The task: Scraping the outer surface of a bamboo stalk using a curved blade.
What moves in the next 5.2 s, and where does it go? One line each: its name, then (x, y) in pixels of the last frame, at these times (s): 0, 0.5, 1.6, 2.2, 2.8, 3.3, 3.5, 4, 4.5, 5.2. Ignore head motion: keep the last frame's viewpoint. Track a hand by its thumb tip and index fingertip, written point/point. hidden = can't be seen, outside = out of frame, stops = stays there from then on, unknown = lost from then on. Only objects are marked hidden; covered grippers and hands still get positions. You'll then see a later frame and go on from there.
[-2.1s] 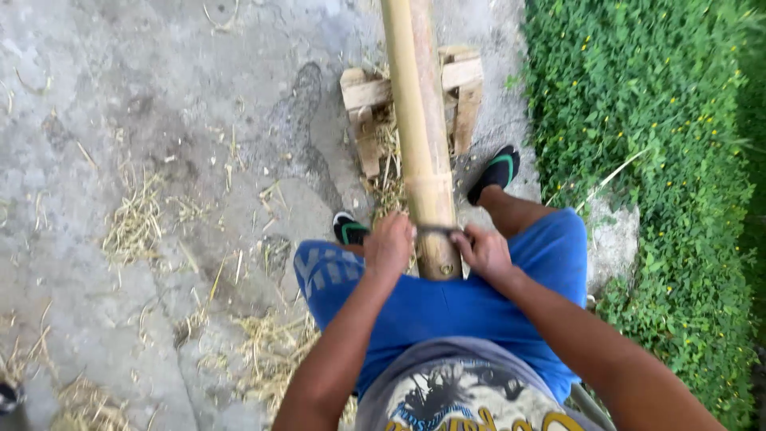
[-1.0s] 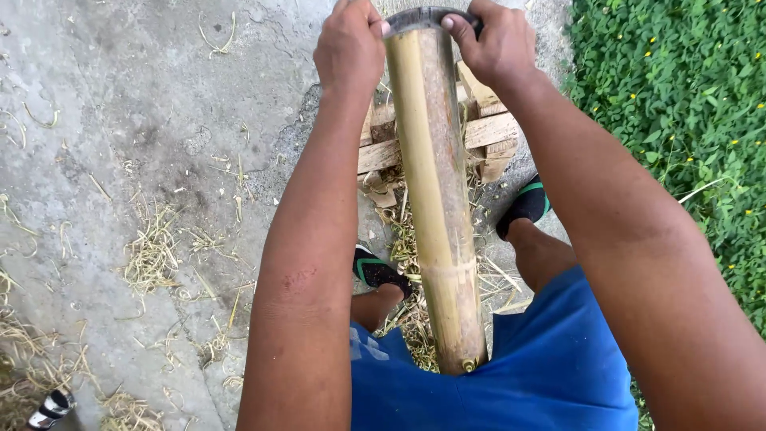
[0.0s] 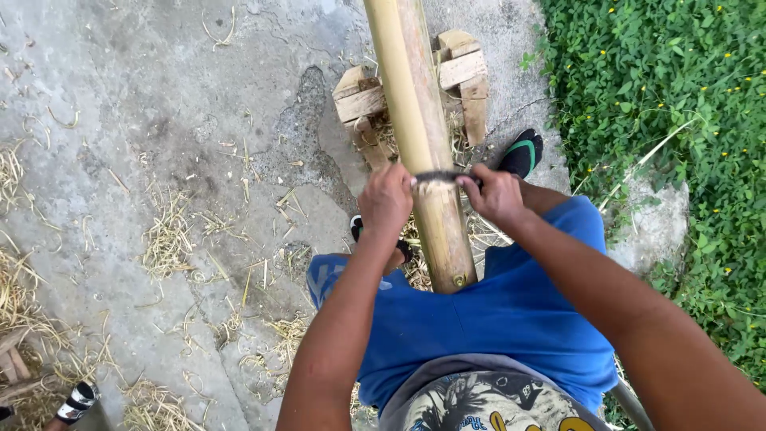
curved metal blade: (438, 176) (436, 161) (410, 30) (431, 155) (450, 273) (436, 205) (442, 251) (431, 200) (444, 270) (432, 251)
left hand: (410, 177)/(404, 182) (411, 167)/(404, 166) (379, 36)/(368, 39) (403, 160)/(395, 161) (425, 282)/(417, 282) (409, 207)/(403, 207) (416, 256)/(409, 263) (402, 209)/(395, 208) (417, 278)/(415, 282) (404, 258)/(401, 261)
right hand: (459, 179)/(472, 183) (458, 162)/(473, 166) (423, 36)/(441, 47) (449, 160)/(466, 166) (468, 275)/(478, 273) (453, 209)/(467, 214) (459, 254)/(471, 255) (445, 203)/(463, 204) (462, 271)/(474, 270) (448, 253)/(466, 252)

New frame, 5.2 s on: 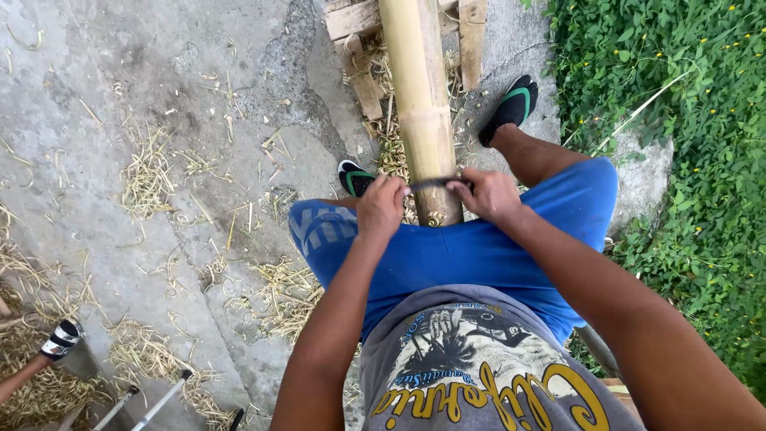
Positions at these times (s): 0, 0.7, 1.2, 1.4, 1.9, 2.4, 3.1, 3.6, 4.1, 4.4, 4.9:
curved metal blade: (433, 182) (440, 191) (419, 16) outside outside outside (441, 146) outside outside outside (445, 15)
left hand: (405, 188)/(401, 191) (413, 199)/(410, 199) (387, 19)/(384, 19) outside outside outside (411, 137)/(408, 143) outside unknown
right hand: (450, 184)/(468, 185) (456, 191)/(467, 185) (444, 24)/(456, 39) outside outside outside (462, 138)/(470, 142) outside outside outside (462, 22)/(473, 33)

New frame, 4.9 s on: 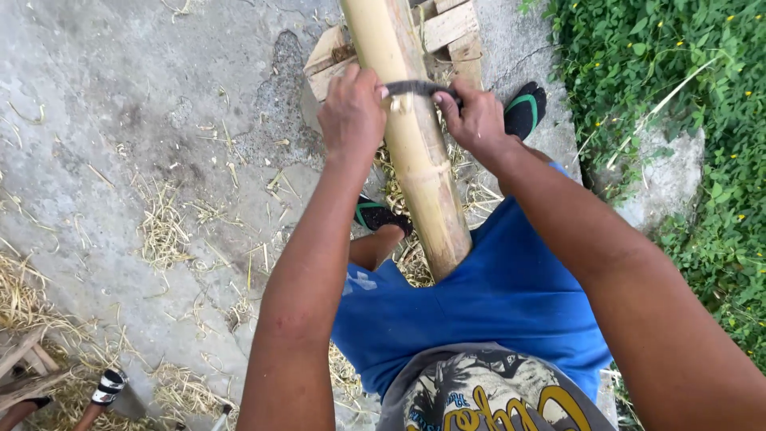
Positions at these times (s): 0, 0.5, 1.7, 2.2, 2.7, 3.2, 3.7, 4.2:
curved metal blade: (415, 86) (446, 208) (437, 214) (390, 66) outside outside outside outside
left hand: (382, 85)/(374, 84) (414, 215)/(408, 213) (403, 227)/(398, 229) (343, 50)/(336, 47) outside outside outside outside
right hand: (435, 89)/(450, 95) (467, 209)/(477, 210) (461, 224)/(469, 213) (439, 64)/(430, 46) outside outside outside outside

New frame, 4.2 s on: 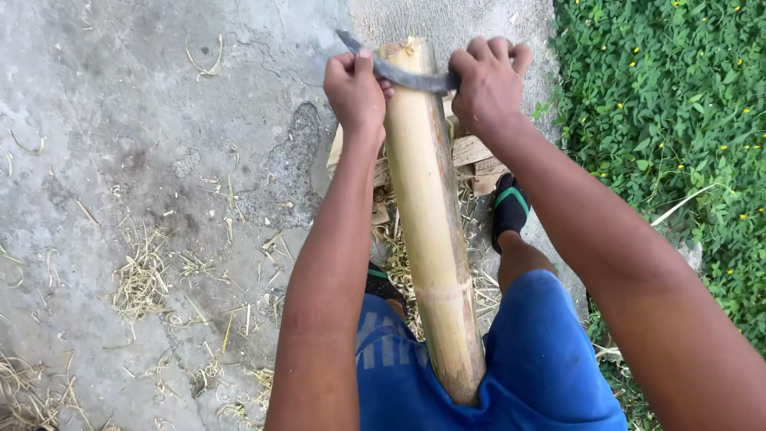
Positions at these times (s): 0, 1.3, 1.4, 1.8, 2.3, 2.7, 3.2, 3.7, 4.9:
curved metal blade: (413, 80) (413, 100) (418, 88) (418, 40) (421, 23) (423, 73) (425, 58) (428, 48) (409, 34)
left hand: (361, 38)/(365, 49) (363, 76)/(365, 87) (364, 70)/(368, 81) (360, 9)/(362, 18) (362, 3)/(365, 15) (371, 59)/(376, 67) (368, 36)/(375, 44) (371, 29)/(377, 38) (359, 33)/(365, 39)
right hand: (464, 70)/(456, 69) (461, 79)/(461, 82) (465, 72)/(464, 74) (469, 40)/(460, 34) (476, 40)/(466, 24) (483, 52)/(477, 54) (481, 43)/(476, 43) (486, 32)/(484, 41) (467, 13)/(462, 9)

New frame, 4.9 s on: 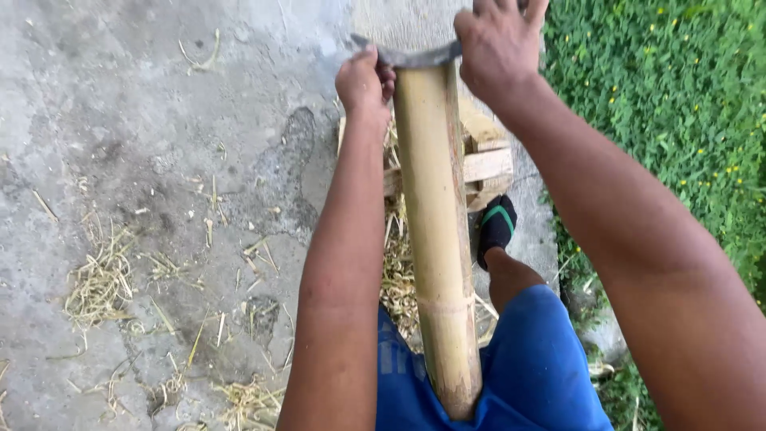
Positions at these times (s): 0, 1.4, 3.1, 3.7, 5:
curved metal blade: (419, 59) (548, 150) hidden (437, 263) (426, 347)
thick bamboo stalk: (438, 233) (430, 233) (429, 247) stops
left hand: (369, 51)/(373, 57) (470, 354)/(423, 315) (379, 111)/(368, 120) (404, 263)/(393, 270) (396, 353)/(389, 353)
right hand: (476, 47)/(472, 44) (536, 192)/(552, 169) (456, 126)/(463, 121) (458, 273)/(484, 277) (450, 356)/(472, 352)

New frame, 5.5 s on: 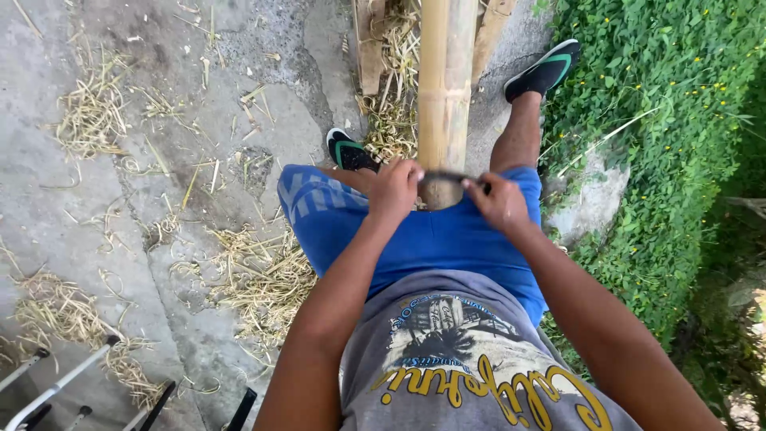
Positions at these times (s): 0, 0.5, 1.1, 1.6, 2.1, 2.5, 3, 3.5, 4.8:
curved metal blade: (445, 176) (451, 19) (448, 145) (451, 71) (446, 26) (437, 174) (452, 20) (437, 162) (447, 134)
left hand: (420, 173)/(416, 172) (424, 15)/(412, 16) (419, 130)/(411, 134) (421, 62)/(414, 66) (419, 21)/(403, 24) (413, 161)/(402, 166) (425, 21)/(411, 24) (409, 156)/(400, 159) (423, 131)/(414, 135)
right hand: (466, 179)/(478, 185) (470, 32)/(483, 49) (463, 151)/(475, 164) (471, 78)/(485, 91) (468, 35)/(485, 51) (456, 174)/(470, 180) (469, 33)/(491, 49) (453, 168)/(471, 176) (465, 141)/(475, 146)

